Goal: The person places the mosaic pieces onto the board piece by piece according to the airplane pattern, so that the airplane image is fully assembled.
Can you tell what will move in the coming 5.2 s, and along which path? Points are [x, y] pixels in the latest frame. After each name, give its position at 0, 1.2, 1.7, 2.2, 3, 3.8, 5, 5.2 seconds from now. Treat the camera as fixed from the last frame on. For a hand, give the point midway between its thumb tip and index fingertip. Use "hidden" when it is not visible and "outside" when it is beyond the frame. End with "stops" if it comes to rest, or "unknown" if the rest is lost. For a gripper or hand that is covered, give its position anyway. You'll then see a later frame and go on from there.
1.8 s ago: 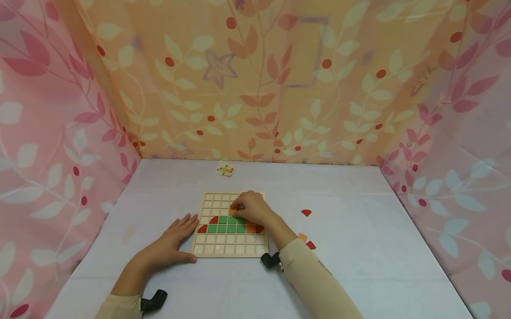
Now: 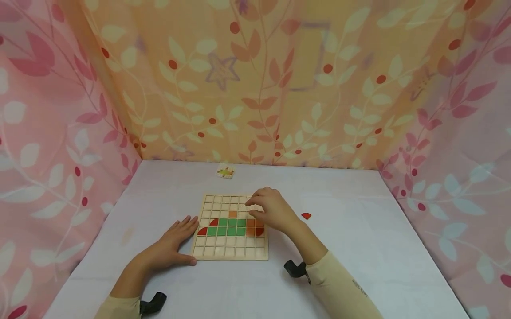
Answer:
red quarter-circle tile: [307, 216] [307, 216] [307, 216] [306, 215] [306, 215] [302, 211] [259, 201] [251, 202]
right hand: [246, 210] [300, 208] [306, 210] [307, 214] [305, 217] [302, 212] [257, 203] [250, 203]

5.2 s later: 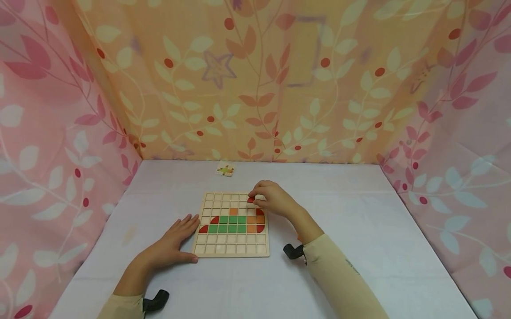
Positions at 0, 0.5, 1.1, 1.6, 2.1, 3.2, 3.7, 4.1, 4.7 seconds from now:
red quarter-circle tile: [251, 199] [238, 201] [234, 203] stops
right hand: [249, 201] [235, 203] [231, 205] [231, 205] [232, 204] [287, 211] [299, 226] [299, 230] [298, 236]

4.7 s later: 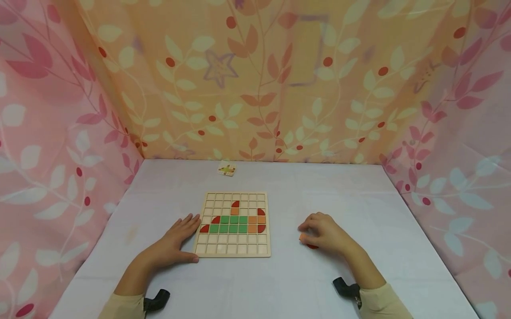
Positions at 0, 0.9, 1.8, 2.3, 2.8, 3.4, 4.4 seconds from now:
orange square tile: [303, 237] [303, 236] [303, 227] [292, 218] [273, 214] [247, 219] [232, 234]
right hand: [300, 237] [301, 237] [301, 228] [290, 220] [269, 215] [242, 221] [228, 236]

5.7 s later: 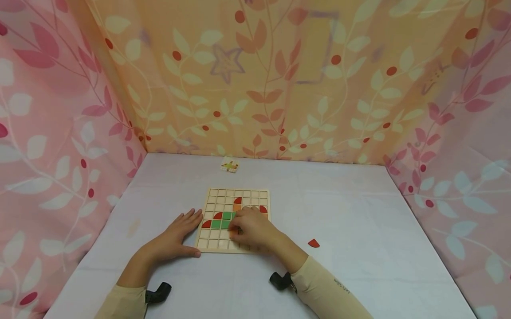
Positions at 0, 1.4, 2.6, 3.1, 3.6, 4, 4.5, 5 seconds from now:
red quarter-circle tile: [314, 244] [314, 244] [314, 244] [313, 243] [313, 243] [313, 243] [312, 241] [303, 233]
right hand: [229, 235] [274, 217] [314, 238] [314, 244] [314, 245] [313, 246] [311, 245] [303, 238]

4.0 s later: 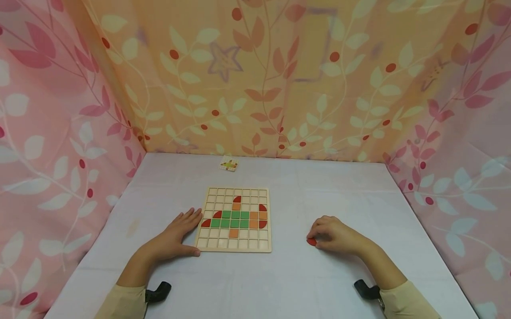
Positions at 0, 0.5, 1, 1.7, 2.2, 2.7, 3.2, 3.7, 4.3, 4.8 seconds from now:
red quarter-circle tile: [312, 241] [311, 240] [303, 231] [278, 222] [263, 223] [250, 227] [238, 235] [235, 239] stops
right hand: [313, 245] [311, 244] [302, 236] [278, 227] [261, 227] [249, 231] [237, 238] [233, 242] stops

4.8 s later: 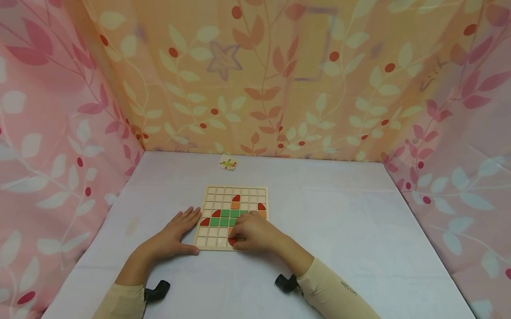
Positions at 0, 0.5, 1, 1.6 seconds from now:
right hand: [231, 244] [231, 245] [232, 244] [248, 232]

